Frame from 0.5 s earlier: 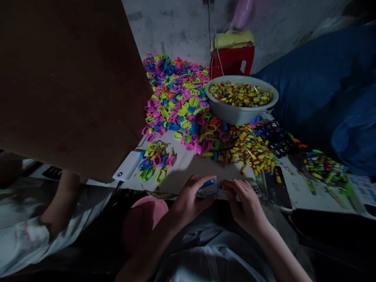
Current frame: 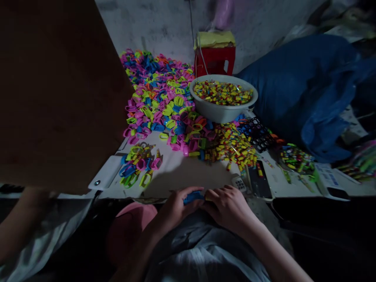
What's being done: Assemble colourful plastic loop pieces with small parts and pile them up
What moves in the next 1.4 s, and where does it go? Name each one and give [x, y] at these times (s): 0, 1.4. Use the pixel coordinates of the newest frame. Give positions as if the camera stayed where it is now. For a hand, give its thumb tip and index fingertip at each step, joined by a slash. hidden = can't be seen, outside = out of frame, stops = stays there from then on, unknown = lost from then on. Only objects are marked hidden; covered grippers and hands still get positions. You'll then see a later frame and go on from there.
left hand: [203, 201]/[204, 190] [155, 151]/[145, 142]
right hand: [204, 203]/[207, 202] [266, 178]/[265, 174]

